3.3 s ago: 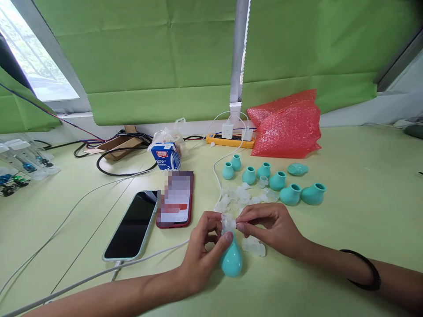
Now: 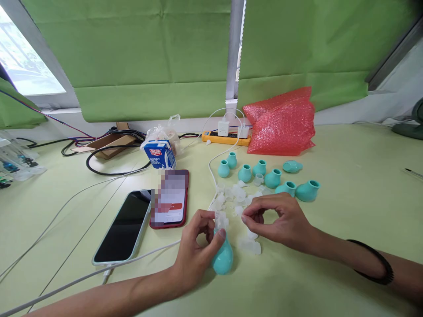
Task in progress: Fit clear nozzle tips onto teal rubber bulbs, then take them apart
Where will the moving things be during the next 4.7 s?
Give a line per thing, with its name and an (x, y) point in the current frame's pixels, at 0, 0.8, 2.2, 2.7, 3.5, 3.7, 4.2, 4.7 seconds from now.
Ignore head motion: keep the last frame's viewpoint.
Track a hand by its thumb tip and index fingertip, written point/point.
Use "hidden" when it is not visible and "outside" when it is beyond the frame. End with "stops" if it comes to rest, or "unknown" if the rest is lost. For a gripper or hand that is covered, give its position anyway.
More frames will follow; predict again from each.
teal rubber bulb: (223, 256) (224, 249) (228, 248) (228, 235) (235, 188) (245, 192) (300, 183) (365, 168)
clear nozzle tip: (221, 221) (243, 251) hidden (241, 212) hidden hidden hidden hidden
pile of clear nozzle tips: (238, 196) (238, 196) (238, 196) (238, 196) (252, 223) (259, 240) outside outside
left hand: (223, 227)/(218, 222) (241, 262)/(239, 243) (240, 256)/(240, 246) (236, 242)/(239, 232) (244, 190)/(241, 177) (250, 192)/(249, 178) (248, 195)/(246, 179) (245, 194)/(250, 185)
right hand: (245, 219)/(247, 225) (237, 262)/(250, 261) unknown

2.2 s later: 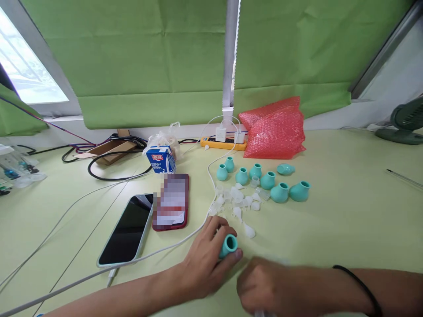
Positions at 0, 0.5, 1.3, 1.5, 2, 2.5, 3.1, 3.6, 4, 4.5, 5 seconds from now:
teal rubber bulb: (228, 246) (227, 233) (233, 189) (242, 193) (290, 183) (348, 169) (314, 186) (335, 199) stops
pile of clear nozzle tips: (237, 200) (237, 200) (248, 218) (254, 230) (282, 287) (282, 287) (282, 287) (282, 287) (234, 241) (253, 244) (250, 240)
left hand: (238, 251)/(239, 242) (235, 238)/(238, 229) (241, 191)/(238, 179) (246, 192)/(246, 180) (245, 196)/(243, 181) (242, 194)/(246, 186) (231, 181)/(241, 181) (212, 180)/(221, 172) (214, 191)/(218, 172) (233, 197)/(238, 195) (235, 198)/(240, 191)

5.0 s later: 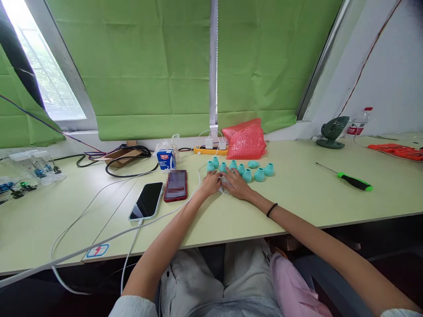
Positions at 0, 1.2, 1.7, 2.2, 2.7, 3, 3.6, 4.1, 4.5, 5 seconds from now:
left hand: (219, 179)/(223, 176) (216, 180)/(219, 176) (214, 175)/(218, 174) (215, 179)/(220, 175) (217, 181)/(221, 175) (215, 179)/(220, 176) (212, 173)/(218, 171) (216, 188)/(219, 187) (220, 181)/(222, 181) (221, 178)/(222, 174)
right hand: (222, 183)/(221, 173) (223, 182)/(221, 180) (219, 193)/(217, 181) (223, 184)/(220, 177) (222, 185)/(219, 180) (222, 183)/(220, 179) (226, 181)/(222, 177) (231, 186)/(227, 183) (226, 185)/(224, 180) (226, 182)/(223, 174)

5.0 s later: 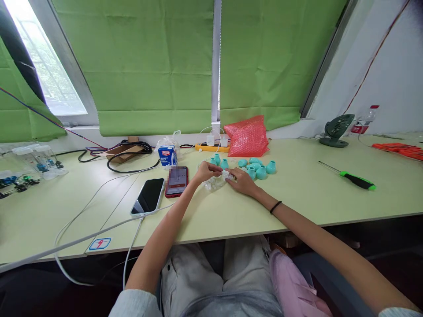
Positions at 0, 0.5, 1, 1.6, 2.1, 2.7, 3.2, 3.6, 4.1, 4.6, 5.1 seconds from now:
left hand: (222, 175)/(223, 171) (223, 177)/(224, 174) (223, 179)/(225, 177) (225, 177)/(226, 176) (222, 176)/(226, 174) (224, 169)/(224, 166) (228, 170)/(228, 169) (230, 170)/(229, 172) (226, 167)/(226, 171) (226, 170)/(225, 171) (227, 171)/(226, 172)

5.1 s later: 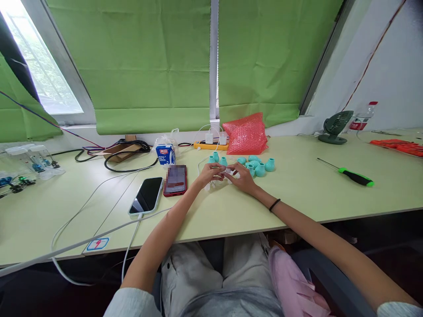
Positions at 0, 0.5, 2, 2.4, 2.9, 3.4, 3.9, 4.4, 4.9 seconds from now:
teal rubber bulb: (252, 171) (245, 167) (230, 172) (229, 169) (229, 169) (230, 167) (233, 169) (234, 172) (234, 173)
left hand: (226, 169)/(225, 170) (223, 166)/(221, 166) (223, 164)/(223, 165) (223, 165)/(223, 165) (224, 165)/(223, 167) (221, 161)/(223, 164) (222, 164)/(221, 164) (224, 169)/(223, 167) (226, 172)/(224, 175)
right hand: (226, 174)/(226, 169) (238, 165)/(241, 156) (230, 172)/(235, 160) (230, 172)/(233, 161) (229, 172)/(226, 162) (228, 173)/(230, 156) (231, 174)/(228, 164) (231, 177)/(228, 169) (233, 176)/(229, 170)

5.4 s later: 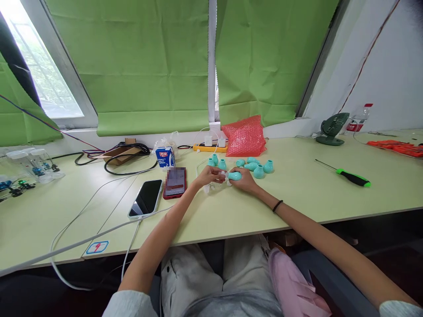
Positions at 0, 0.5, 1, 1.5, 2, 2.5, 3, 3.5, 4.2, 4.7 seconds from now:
clear nozzle tip: (225, 175) (229, 177) (233, 178) (230, 175) (231, 171) (232, 172) (230, 174) (227, 174) stops
left hand: (227, 177)/(228, 175) (230, 181)/(232, 177) (234, 181)/(237, 180) (231, 178)/(235, 170) (215, 177)/(218, 173) (223, 179)/(227, 173) (224, 182)/(226, 180) (223, 167)/(222, 167) stops
right hand: (231, 180)/(229, 176) (232, 185)/(231, 183) (239, 186)/(237, 185) (233, 180)/(233, 181) (234, 170)/(231, 173) (235, 171)/(232, 173) (234, 173)/(232, 176) (232, 176)/(232, 179) stops

